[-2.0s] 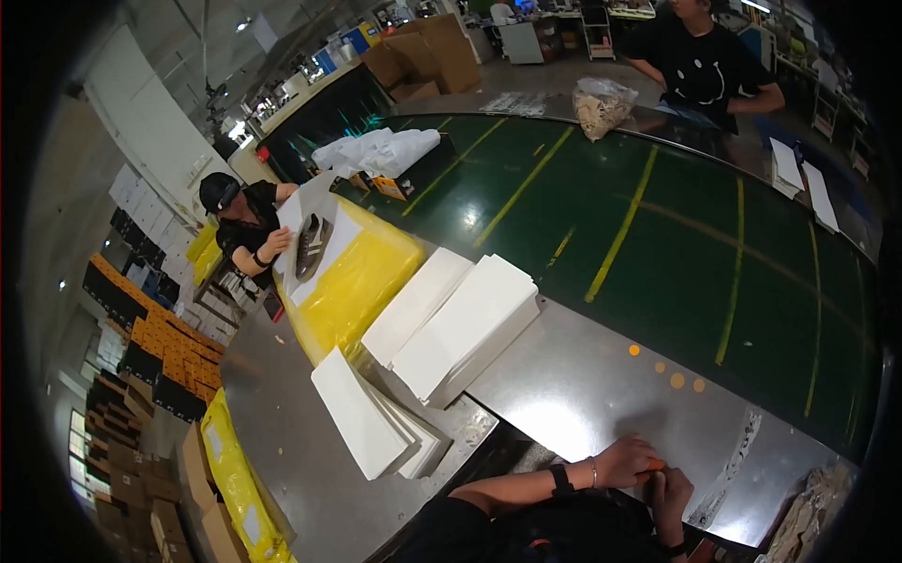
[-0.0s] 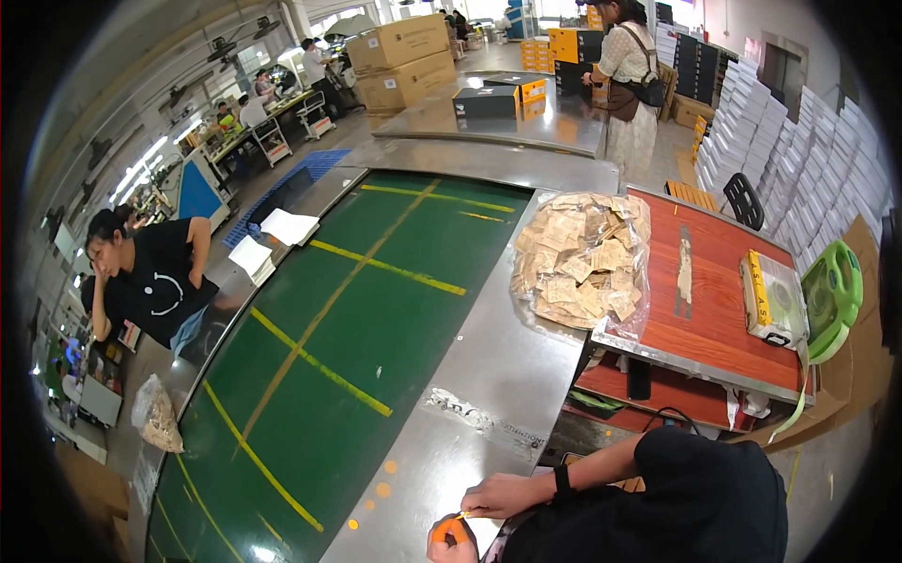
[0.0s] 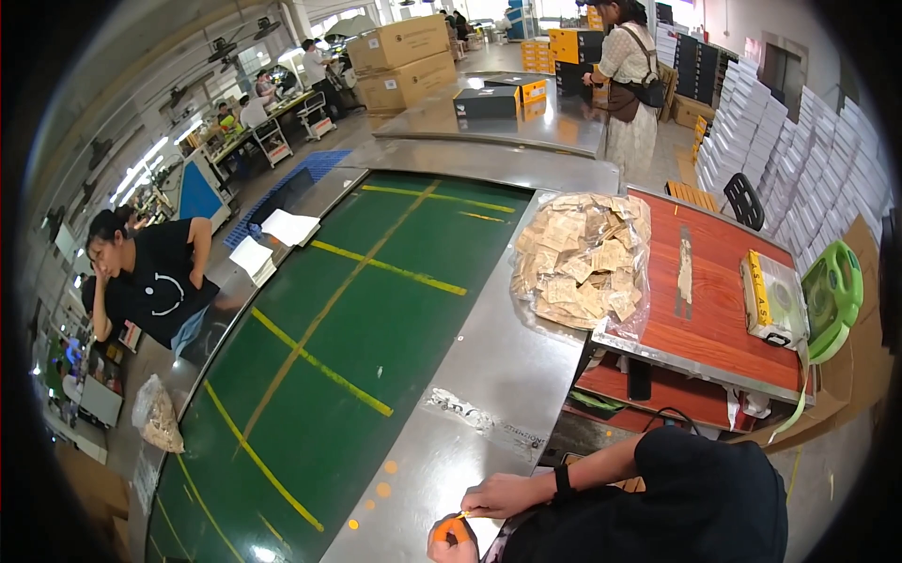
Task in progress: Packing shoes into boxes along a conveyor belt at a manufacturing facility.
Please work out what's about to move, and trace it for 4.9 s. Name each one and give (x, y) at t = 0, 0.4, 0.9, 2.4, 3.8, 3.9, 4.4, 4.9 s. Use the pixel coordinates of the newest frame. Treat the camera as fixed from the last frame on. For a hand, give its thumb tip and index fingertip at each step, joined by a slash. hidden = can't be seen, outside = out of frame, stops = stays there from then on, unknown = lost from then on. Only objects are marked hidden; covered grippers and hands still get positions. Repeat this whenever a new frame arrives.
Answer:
left hand: (458, 523)/(457, 519) (463, 519)/(456, 515) (467, 520)/(454, 512) (464, 519)/(462, 514) (462, 519)/(457, 510) (460, 522)/(457, 514) (432, 529)/(426, 519) (335, 553)/(298, 556)

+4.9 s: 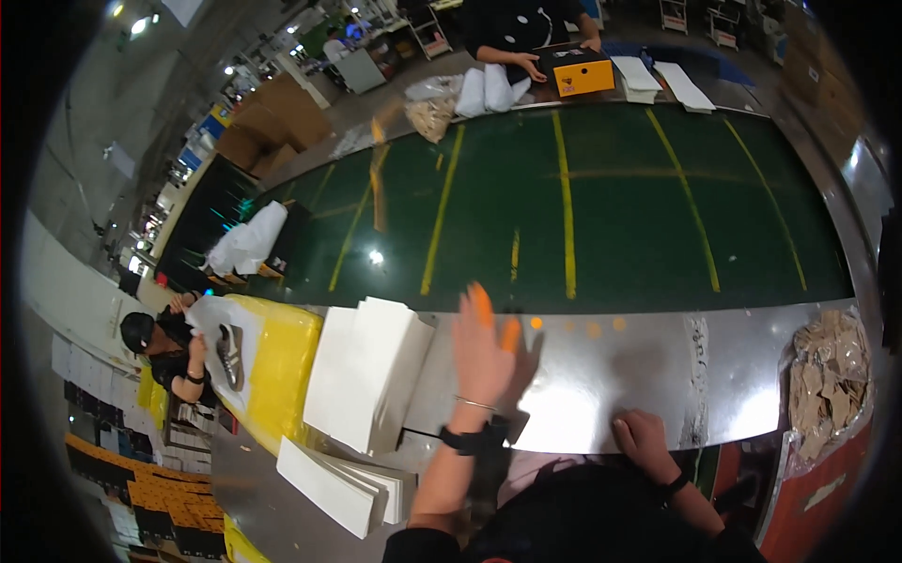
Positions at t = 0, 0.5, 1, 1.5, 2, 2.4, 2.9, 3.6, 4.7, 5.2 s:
thin rolled orange sticker strip: hidden hidden (567, 386) (595, 292) stops
round orange sticker: (536, 324) (536, 324) (536, 324) (552, 319) (591, 375) (554, 255) (422, 229) stops
round orange sticker: (619, 324) (619, 324) (619, 324) (619, 324) (619, 324) (619, 324) (625, 318) (610, 245) stops
left hand: (513, 324)/(480, 292) (574, 346)/(600, 341) (541, 359)/(563, 354) (555, 308)/(560, 301) (559, 305)/(571, 296) (591, 339)/(586, 312) (624, 349)/(621, 325) (572, 352)/(563, 319) (578, 388)/(560, 356) (577, 393)/(562, 361)
right hand: (620, 423)/(620, 424) (616, 420)/(620, 422) (613, 423)/(617, 423) (616, 421)/(621, 421) (613, 423)/(617, 424) (612, 424)/(617, 426) (613, 424)/(619, 426) (613, 426)/(619, 425) (643, 418)/(638, 353) (624, 399)/(619, 326)

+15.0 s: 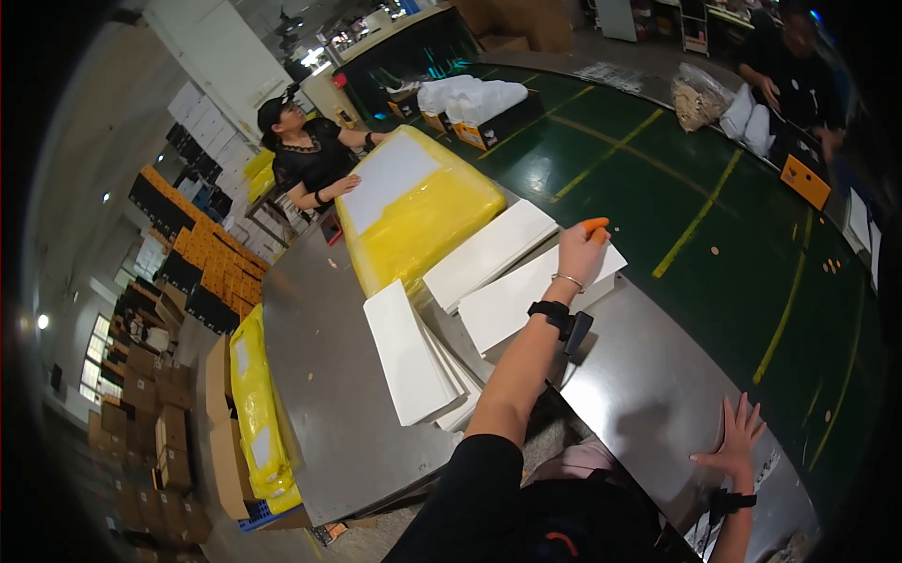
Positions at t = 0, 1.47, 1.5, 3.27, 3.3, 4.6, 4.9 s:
left hand: (599, 229)/(602, 221) (614, 279)/(607, 245) (609, 280)/(601, 246) (592, 276)/(580, 235) (592, 276)/(580, 234) (615, 243)/(594, 216) (602, 209)/(598, 203)

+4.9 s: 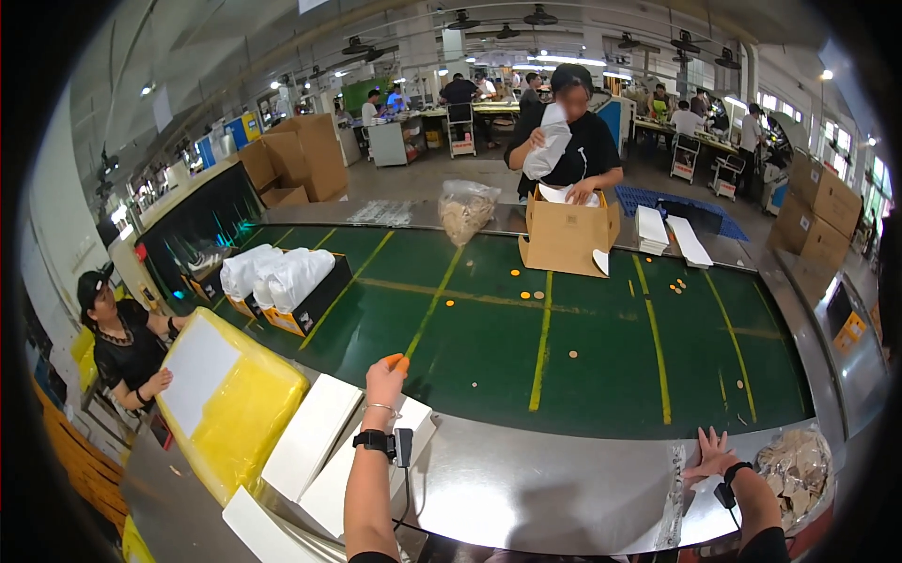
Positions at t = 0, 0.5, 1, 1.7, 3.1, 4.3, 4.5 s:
left hand: (405, 360)/(400, 355) (370, 357)/(380, 349) (354, 354)/(360, 354) (343, 356)/(349, 353) (330, 356)/(338, 351) stops

